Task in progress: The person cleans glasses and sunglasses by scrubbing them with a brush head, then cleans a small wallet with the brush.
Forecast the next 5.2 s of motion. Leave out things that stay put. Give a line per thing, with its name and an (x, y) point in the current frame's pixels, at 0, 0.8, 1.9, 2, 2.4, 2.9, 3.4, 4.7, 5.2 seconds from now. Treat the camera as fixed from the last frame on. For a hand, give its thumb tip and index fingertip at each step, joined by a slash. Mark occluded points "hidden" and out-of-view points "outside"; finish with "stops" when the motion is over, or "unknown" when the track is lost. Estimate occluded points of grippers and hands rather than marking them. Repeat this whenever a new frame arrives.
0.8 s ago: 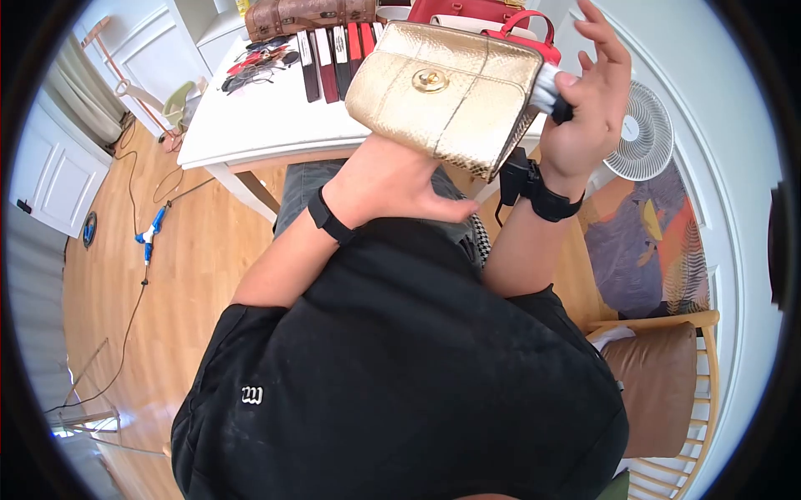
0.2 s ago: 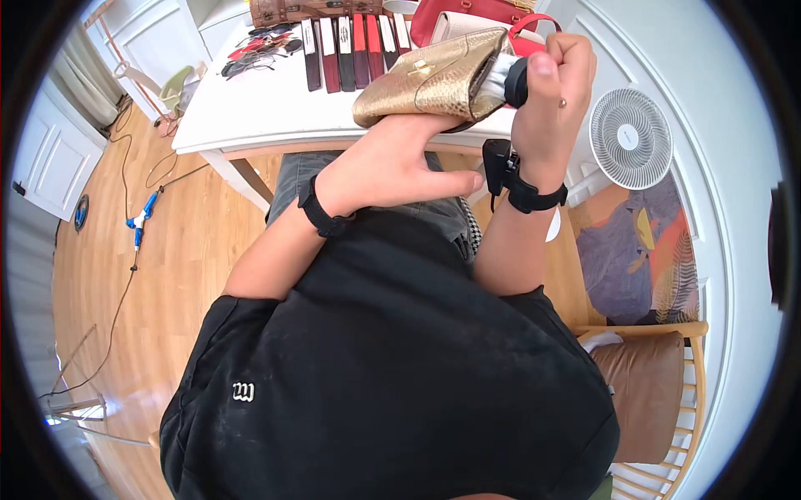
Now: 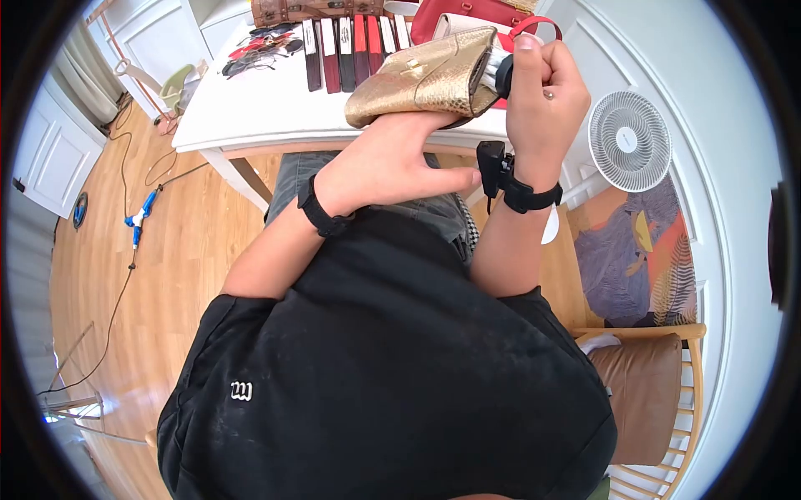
gold snakeskin clutch wallet: (423, 80) (424, 89) (443, 89) (468, 96) (358, 30) (359, 34) (355, 33) (400, 48) (436, 99)
black brush head with white bristles: (501, 75) (486, 85) (521, 71) (545, 66) (519, 67) (391, 103) (404, 97) (565, 101) (507, 113)
left hand: (477, 183)/(463, 113) (479, 192)/(465, 124) (467, 201)/(461, 133) (468, 213)/(469, 140) (231, 40)/outside (222, 50)/outside (214, 44)/outside (448, 162)/(446, 78) (434, 175)/(456, 129)
right hand: (524, 38)/(533, 83) (515, 44)/(513, 77) (548, 46)/(534, 74) (576, 49)/(560, 76) (577, 60)/(536, 79) (417, 66)/(433, 95) (448, 63)/(439, 98) (624, 88)/(577, 103) (509, 70)/(521, 97)

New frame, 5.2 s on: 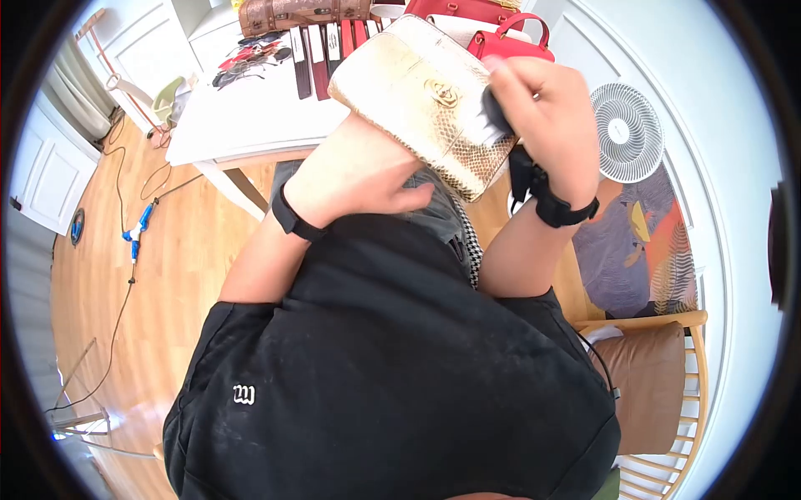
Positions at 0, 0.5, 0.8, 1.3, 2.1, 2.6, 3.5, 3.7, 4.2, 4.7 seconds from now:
gold snakeskin clutch wallet: (423, 102) (411, 85) (393, 66) (394, 65) (377, 65) (400, 100) (362, 59) (345, 51) (355, 58) (257, 42)
black brush head with white bristles: (493, 112) (528, 78) (473, 77) (486, 75) (456, 80) (445, 66) (429, 69) (395, 97) (410, 82) (434, 87)
left hand: (425, 177)/(445, 131) (415, 166)/(423, 123) (391, 120)/(410, 93) (417, 170)/(427, 95) (302, 41)/(376, 17) (356, 46)/(408, 58) (264, 34)/(351, 14) (242, 35)/(335, 3) (329, 44)/(357, 30) (249, 57)/(231, 58)
right hand: (493, 69)/(507, 96) (548, 45)/(524, 53) (488, 31)/(450, 37) (532, 44)/(487, 46) (508, 47)/(468, 54) (467, 41)/(468, 59) (454, 45)/(457, 64) (419, 59)/(428, 80) (426, 53)/(442, 76) (432, 64)/(454, 82)

